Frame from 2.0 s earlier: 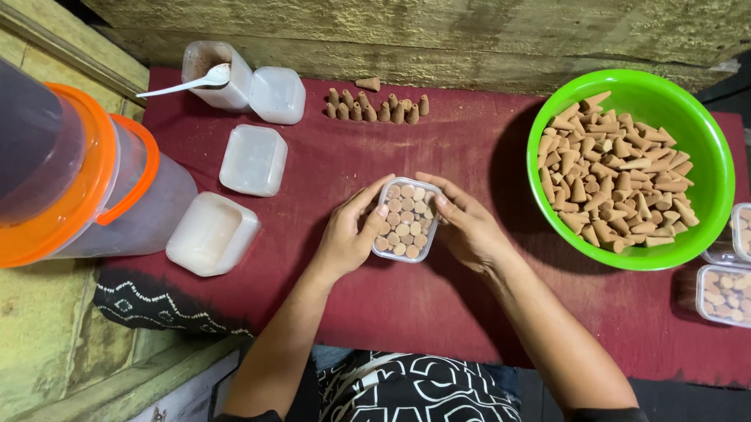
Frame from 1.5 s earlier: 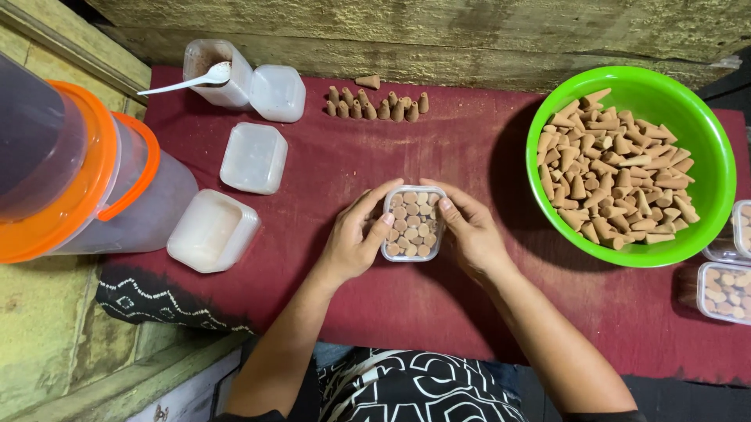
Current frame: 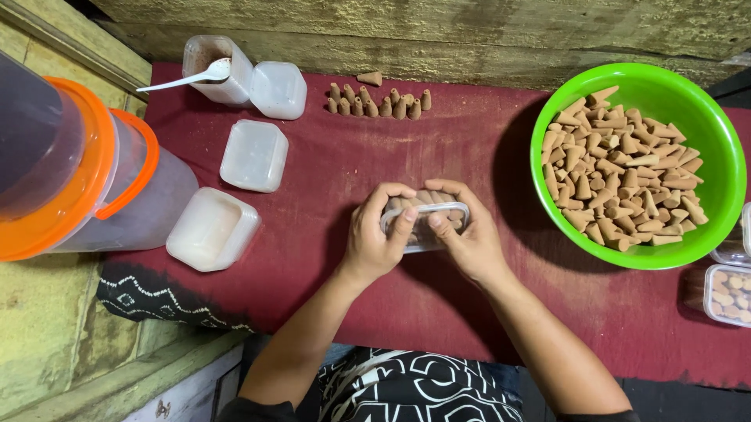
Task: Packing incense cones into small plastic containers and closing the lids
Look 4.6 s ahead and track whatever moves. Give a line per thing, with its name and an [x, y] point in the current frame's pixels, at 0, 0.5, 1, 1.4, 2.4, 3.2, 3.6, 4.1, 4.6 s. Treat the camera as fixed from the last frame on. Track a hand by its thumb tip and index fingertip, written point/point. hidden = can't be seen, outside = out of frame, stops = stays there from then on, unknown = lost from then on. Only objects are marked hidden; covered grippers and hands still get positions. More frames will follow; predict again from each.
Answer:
clear lidded container filled with incense cones: [424, 223] [430, 202] [423, 185] [426, 198] [428, 183] [411, 191] [416, 192] [421, 203] [420, 197]
left hand: [413, 207]/[414, 193] [414, 183]/[418, 178] [393, 163]/[414, 159] [376, 164]/[407, 136] [420, 190]/[413, 162] [375, 154]/[406, 147] [394, 171]/[410, 155] [399, 176]/[417, 173] [388, 167]/[416, 165]
right hand: [428, 215]/[429, 181] [471, 176]/[440, 158] [470, 181]/[457, 143] [424, 209]/[442, 182] [434, 200]/[443, 168] [429, 205]/[411, 204] [437, 190]/[426, 158] [447, 188]/[435, 171] [441, 234]/[477, 157]

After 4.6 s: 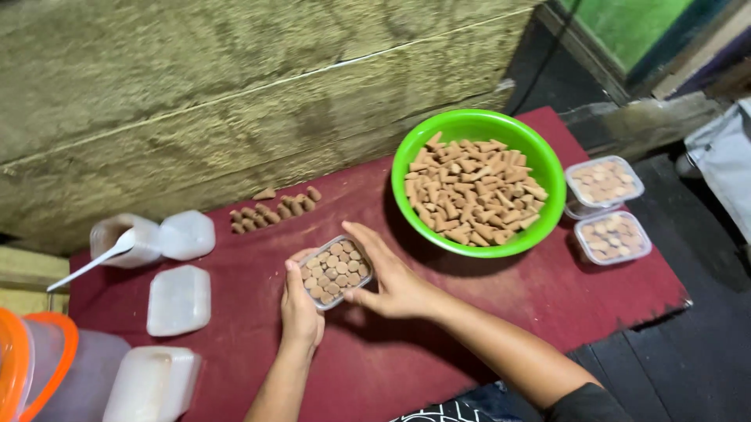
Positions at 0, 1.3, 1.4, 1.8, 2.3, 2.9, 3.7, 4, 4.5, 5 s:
clear lidded container filled with incense cones: [334, 272] [629, 236] [627, 236] [624, 234] stops
left hand: [287, 260]/[314, 248] [625, 268]/[608, 211] [623, 270]/[602, 212] [617, 265]/[607, 212] [605, 263]/[604, 210] [605, 282]/[590, 227] [314, 289]/[317, 316] [285, 298]/[291, 307] [283, 277]/[287, 296] [384, 208]/[374, 221]
right hand: [344, 296]/[343, 225] [646, 262]/[678, 225] [643, 263]/[674, 227] [642, 258]/[672, 225] [637, 256]/[668, 224] [672, 268]/[702, 234] [435, 312]/[440, 312] [350, 292]/[342, 283] [369, 272]/[386, 272] [492, 194]/[493, 187]

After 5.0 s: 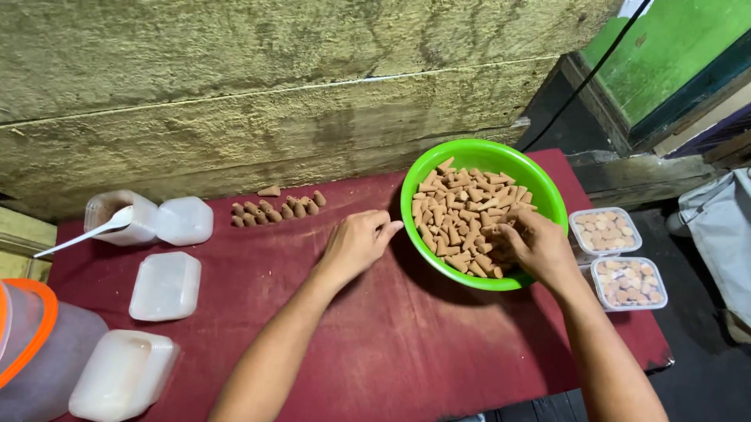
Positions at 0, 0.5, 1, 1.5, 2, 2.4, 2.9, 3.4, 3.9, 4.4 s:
empty clear plastic container: [122, 375] [122, 375] [122, 375] [107, 385] [132, 375] [260, 275] [283, 264] [268, 262] [264, 258] [256, 264]
left hand: [395, 226]/[383, 237] [280, 317]/[276, 338] outside [154, 394]/[54, 401] outside [235, 267]/[245, 243] [261, 248]/[279, 225] [233, 263]/[249, 227] [208, 276]/[251, 218] [214, 269]/[243, 227]
right hand: [501, 228]/[503, 221] [374, 270]/[382, 275] [148, 389]/[119, 389] [117, 405]/[125, 401] [157, 392]/[147, 393] [282, 300]/[261, 291] [310, 303]/[292, 267] [299, 297]/[282, 253] [296, 281]/[274, 266] [302, 299]/[273, 277]

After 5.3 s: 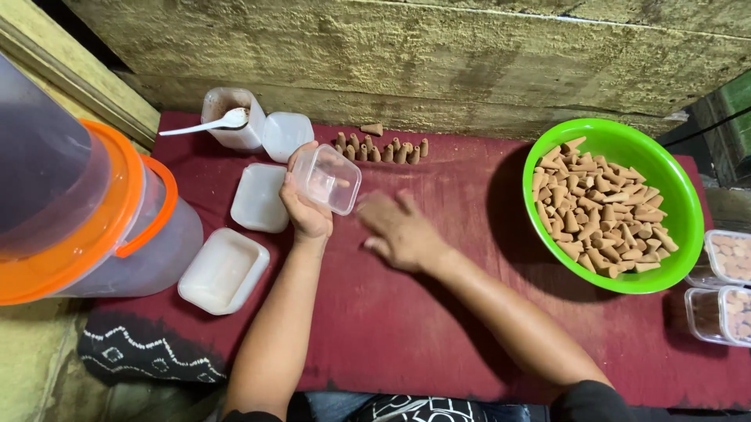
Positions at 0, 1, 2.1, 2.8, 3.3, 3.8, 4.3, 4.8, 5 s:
empty clear plastic container: [326, 179] [367, 203] [367, 212] [391, 190] [375, 184] [382, 183] [390, 178] [378, 208] [378, 206]
left hand: [285, 175]/[311, 143] [332, 185]/[365, 160] [329, 194]/[367, 181] [369, 177]/[387, 164] [350, 168]/[368, 157] [347, 176]/[374, 165] [332, 183]/[367, 151] [361, 196]/[383, 167] [360, 197]/[383, 166]
right hand: [365, 242]/[357, 208] [404, 243]/[392, 208] [369, 250]/[360, 218] [381, 244]/[373, 211] [408, 216]/[396, 180] [363, 270]/[356, 208] [369, 223]/[363, 211] [390, 242]/[384, 199] [367, 264]/[358, 225]

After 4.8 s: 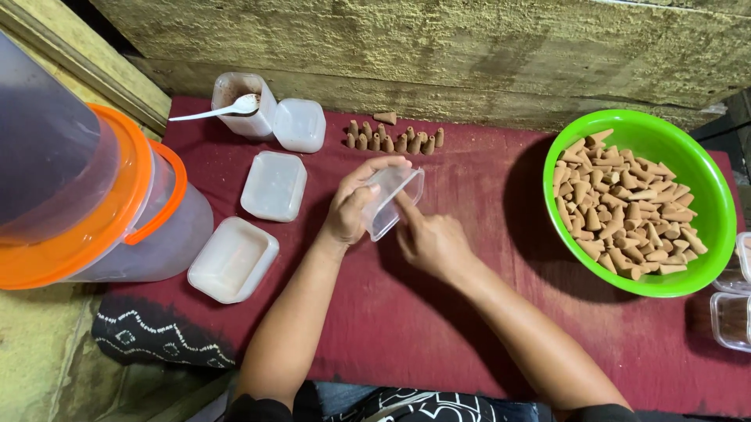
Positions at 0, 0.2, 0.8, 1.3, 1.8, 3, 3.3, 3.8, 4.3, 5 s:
empty clear plastic container: [391, 200] [391, 199] [388, 208] [356, 185] [419, 230] [427, 207] [435, 202] [399, 192] [400, 207] [401, 204]
left hand: [373, 188]/[396, 157] [372, 189]/[397, 157] [366, 203]/[399, 177] [326, 175]/[354, 144] [392, 217]/[411, 188] [367, 171]/[368, 190] [393, 188]/[421, 159] [370, 172]/[409, 167] [380, 172]/[424, 168] [361, 179]/[408, 155]
right hand: [401, 235]/[396, 191] [377, 257]/[369, 217] [388, 266]/[380, 220] [423, 244]/[425, 242] [426, 258]/[429, 201] [439, 227]/[442, 191] [471, 186]/[434, 197] [450, 213]/[443, 198] [396, 215]/[384, 188] [388, 273]/[379, 231]

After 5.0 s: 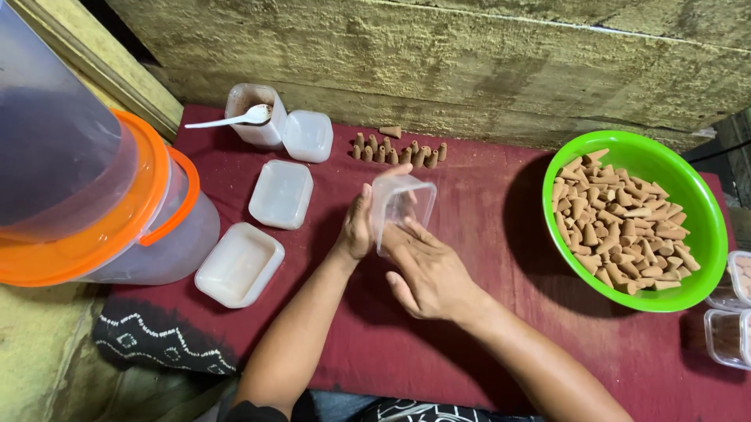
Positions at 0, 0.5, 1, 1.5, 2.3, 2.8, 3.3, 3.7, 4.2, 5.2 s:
empty clear plastic container: [402, 212] [408, 213] [415, 220] [415, 253] [423, 246] [416, 238] [415, 239] [407, 225] [377, 196] [381, 206]
left hand: [364, 187]/[410, 166] [361, 189]/[407, 163] [381, 180]/[428, 186] [413, 222]/[435, 229] [418, 215]/[443, 210] [412, 205]/[442, 196] [411, 206]/[436, 194] [392, 191]/[424, 179] [342, 170]/[377, 149] [336, 186]/[379, 159]
right hand: [388, 279]/[380, 237] [399, 251]/[394, 206] [427, 254]/[418, 227] [467, 236]/[451, 230] [442, 298]/[419, 250] [439, 262]/[425, 236] [424, 282]/[408, 246] [415, 297]/[392, 239] [451, 208]/[450, 205] [383, 267]/[373, 214]

